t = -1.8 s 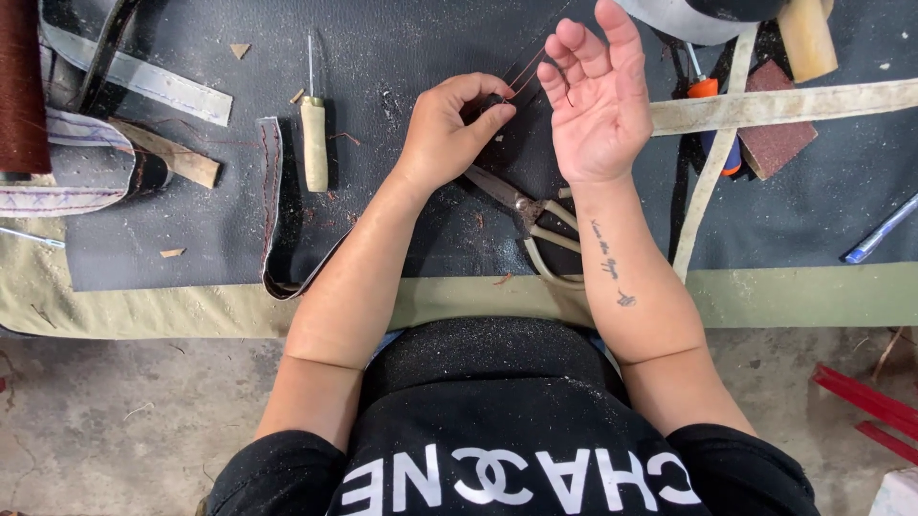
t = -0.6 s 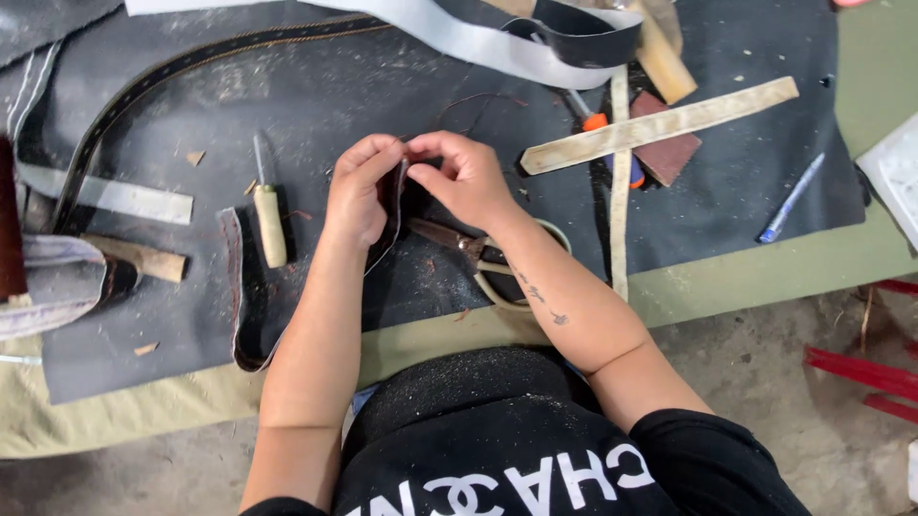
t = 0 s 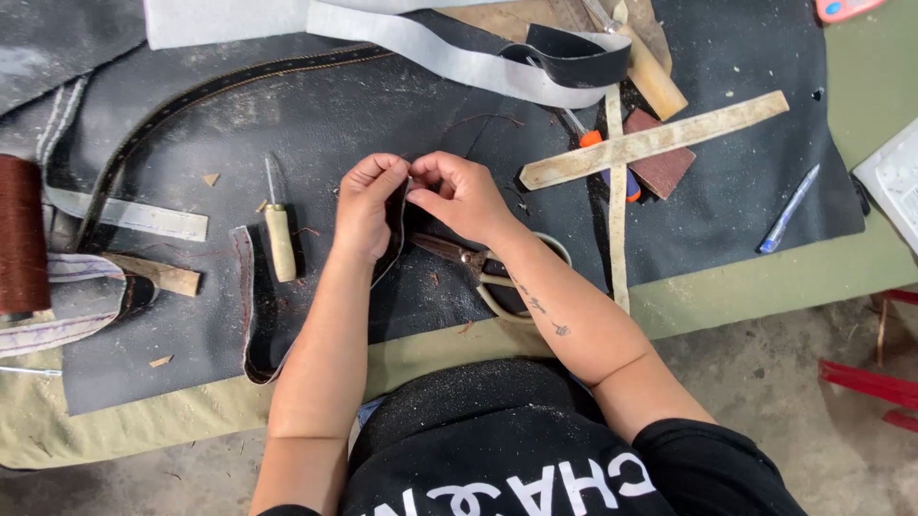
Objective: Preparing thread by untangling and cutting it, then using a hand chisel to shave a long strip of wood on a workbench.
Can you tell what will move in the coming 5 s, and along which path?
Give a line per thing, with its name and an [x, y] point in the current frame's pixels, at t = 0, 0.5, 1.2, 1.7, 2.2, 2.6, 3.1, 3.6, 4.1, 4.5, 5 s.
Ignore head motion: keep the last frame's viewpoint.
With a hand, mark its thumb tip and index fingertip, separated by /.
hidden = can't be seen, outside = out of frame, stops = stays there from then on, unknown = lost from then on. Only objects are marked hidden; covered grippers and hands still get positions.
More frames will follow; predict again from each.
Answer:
left hand: [399, 164]/[401, 166] [393, 160]/[394, 166] [393, 160]/[397, 164] [383, 156]/[392, 163] [379, 155]/[386, 161] [379, 155]/[386, 161] [371, 160]/[378, 166] [410, 176]/[417, 176] [432, 195]/[432, 198] [406, 173]/[417, 180] [404, 173]/[413, 177]
right hand: [412, 194]/[411, 173] [419, 180]/[418, 179] [408, 194]/[404, 167] [418, 168]/[419, 182] [423, 178]/[427, 194] [424, 182]/[428, 197] [425, 168]/[424, 178] [428, 157]/[427, 167] [420, 173]/[422, 178] [413, 183]/[416, 157] [414, 175]/[415, 175]

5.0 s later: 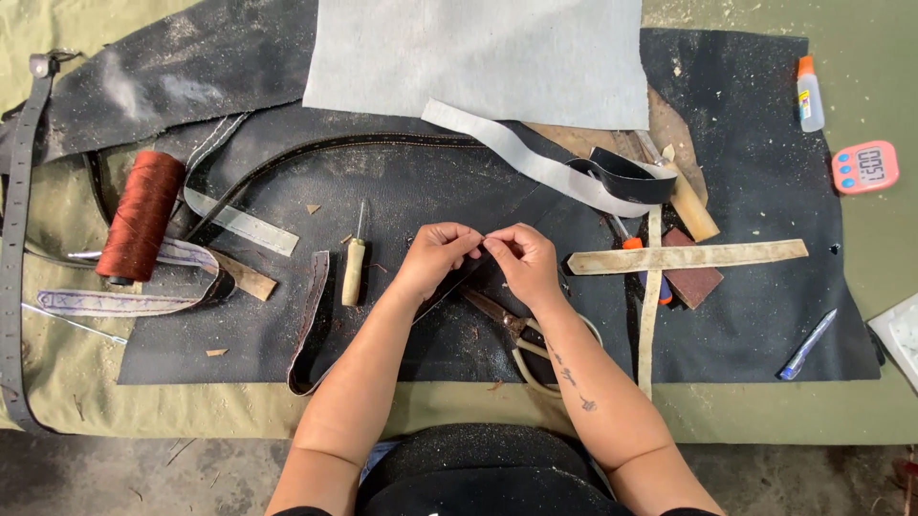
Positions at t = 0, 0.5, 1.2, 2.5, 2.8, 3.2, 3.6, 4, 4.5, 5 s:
length of reddish-brown thread: [483, 238] [482, 245] [479, 251] [483, 221] [494, 228] [497, 252] [500, 250] [502, 249] stops
left hand: [477, 235]/[483, 240] [480, 250]/[477, 243] [473, 247]/[487, 246] [435, 205]/[446, 202] [413, 198]/[427, 203] [429, 209]/[443, 222] [430, 209]/[443, 223] [434, 210]/[448, 224] [512, 284]/[501, 238] [484, 265]/[476, 227]
right hand: [486, 238]/[485, 238] [482, 259]/[484, 263] [474, 255]/[473, 242] [558, 205]/[545, 210] [571, 204]/[562, 213] [560, 210]/[558, 226] [561, 210]/[557, 222] [564, 209]/[561, 221] [571, 210]/[564, 218] [554, 213]/[551, 219]

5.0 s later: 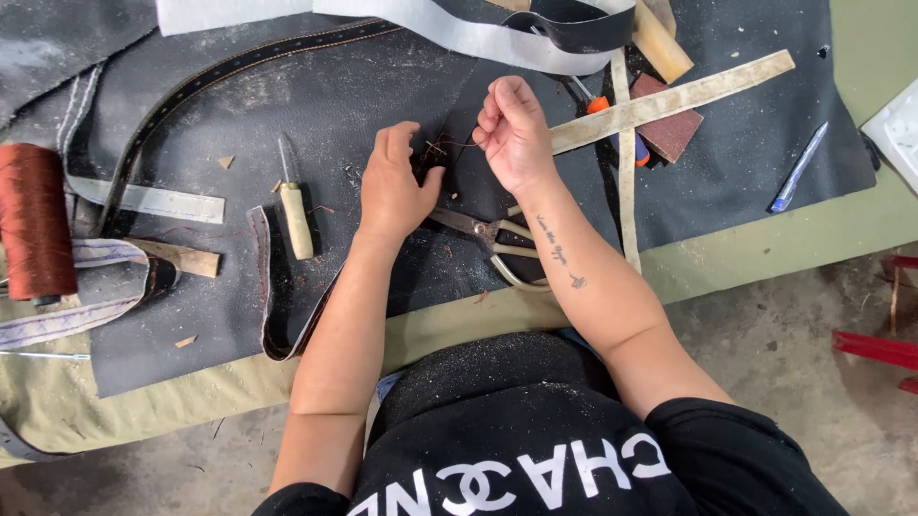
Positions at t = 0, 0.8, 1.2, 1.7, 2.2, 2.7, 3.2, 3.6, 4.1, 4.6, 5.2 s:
length of reddish-brown thread: [459, 143] [472, 142] [478, 141] [478, 141] hidden hidden hidden hidden hidden hidden hidden
large metal scissors: [486, 232] [486, 232] [489, 232] [507, 236] [521, 202] [498, 194] [486, 193] [490, 188] [492, 179] stops
left hand: [437, 170]/[416, 128] [423, 154]/[432, 147] [393, 135]/[403, 129] [387, 129]/[397, 123] [405, 137]/[412, 141] [412, 139]/[420, 144] [398, 131]/[407, 133] [410, 137]/[418, 135] [428, 150]/[435, 147] [432, 149]/[438, 145] [435, 149]/[437, 154]
right hand: [498, 84]/[497, 94] [522, 97]/[525, 89] [519, 256]/[521, 236] [529, 276]/[543, 245] [503, 253]/[541, 210] [480, 259]/[518, 195] [497, 260]/[509, 185] [492, 232]/[515, 182] [497, 232]/[519, 173] stops

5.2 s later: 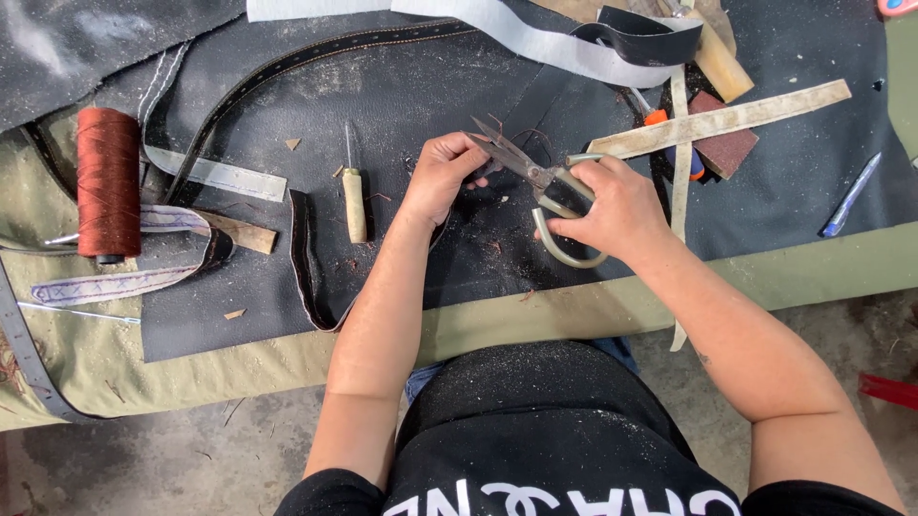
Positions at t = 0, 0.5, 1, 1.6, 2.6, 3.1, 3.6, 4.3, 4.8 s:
large metal scissors: [539, 176] [536, 178] [533, 181] [531, 181] [527, 176] [511, 186] [560, 212] [525, 209] [541, 216]
left hand: [494, 147]/[495, 152] [493, 148]/[491, 154] [490, 145]/[491, 146] [494, 148]/[491, 155] [489, 148]/[483, 155] [486, 141]/[482, 143] [468, 133]/[470, 133] [470, 132]/[463, 144] [448, 117]/[452, 129]
right hand: [546, 229]/[571, 183] [520, 243]/[556, 180] [536, 250]/[563, 180] [527, 251]/[563, 201] [513, 253]/[554, 188] [498, 224]/[535, 212] [577, 278]/[544, 233] [532, 260]/[516, 233] [578, 274]/[529, 248]

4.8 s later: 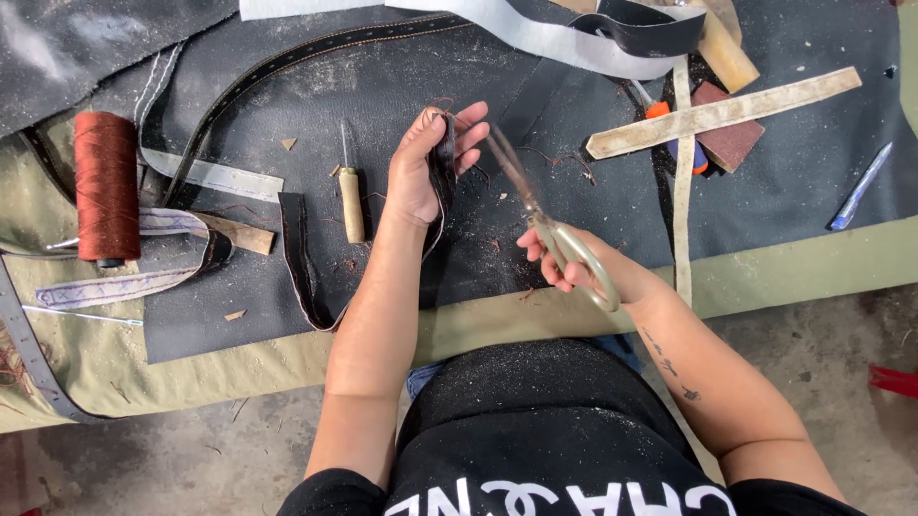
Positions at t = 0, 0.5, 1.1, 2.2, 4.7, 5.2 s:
dark stitched leather strap: [333, 325] [334, 327] [336, 325] [335, 326] hidden [49, 172]
large metal scissors: [536, 215] [523, 210] [527, 208] [518, 210] [540, 209] [540, 209]
wide pointed beige strip: [724, 113] [724, 113] [724, 113] [724, 113] [713, 130] [728, 95]
left hand: [440, 116]/[445, 128] [465, 139]/[458, 152] [482, 146]/[471, 158] [479, 150]/[472, 157] unknown
right hand: [573, 275]/[526, 247] [555, 260]/[517, 238] [539, 264]/[526, 238] [532, 281]/[506, 233] [638, 166]/[657, 128] [671, 130]/[659, 99]

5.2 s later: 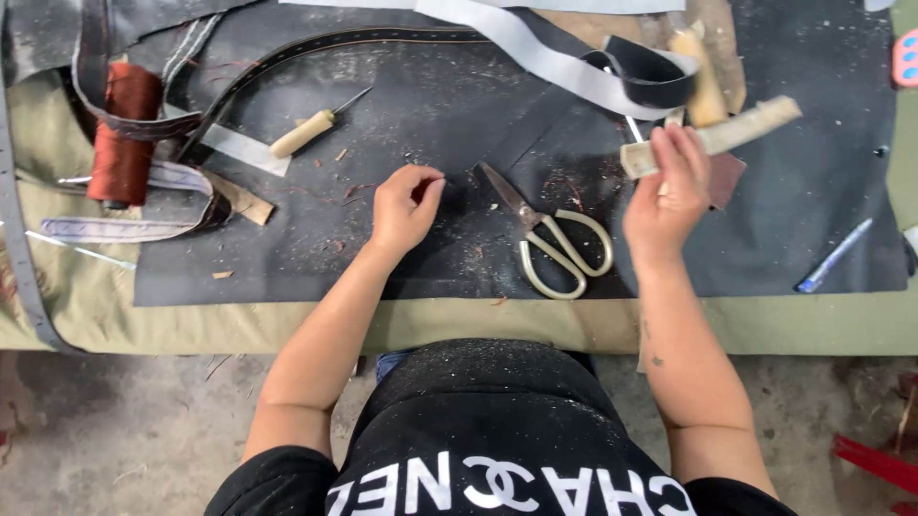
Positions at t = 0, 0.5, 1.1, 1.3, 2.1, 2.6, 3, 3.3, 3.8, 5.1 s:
large metal scissors: [529, 218] [529, 218] [530, 211] [530, 214] [642, 172] [636, 208] stops
wide pointed beige strip: [711, 139] [498, 203] [376, 204] [296, 31] [411, 92] [423, 112] [423, 115] [429, 108] [445, 111] [445, 111]
wooden-handled chisel: [699, 77] [699, 77] [699, 77] [699, 77] [699, 77] [699, 77] [699, 77] [699, 77] [699, 77] [505, 217]
orange and blue screwdriver: [655, 158] [655, 158] [655, 158] [655, 158] [655, 158] [655, 158] [654, 156] [660, 163] [667, 198] [667, 198]
curled black and white leather strip: [567, 70] [567, 70] [567, 70] [567, 70] [567, 70] [567, 70] [567, 70] [567, 70] [556, 91] [550, 92]
left hand: [439, 179]/[442, 177] [470, 211]/[437, 147] [415, 174]/[429, 175] [388, 161]/[407, 154] [408, 165]/[445, 149] [408, 167]/[450, 166] [424, 185]/[422, 155] [432, 200]/[411, 153] [440, 206]/[436, 173] [503, 257]/[491, 206]
right hand: [659, 163]/[652, 133] [482, 258]/[465, 253] [510, 233]/[505, 200] [523, 225]/[522, 199] [623, 204]/[624, 183] [615, 203]/[637, 178] [623, 169]/[652, 140] [633, 168]/[654, 153] [625, 140]/[654, 112] [540, 275]/[541, 215]

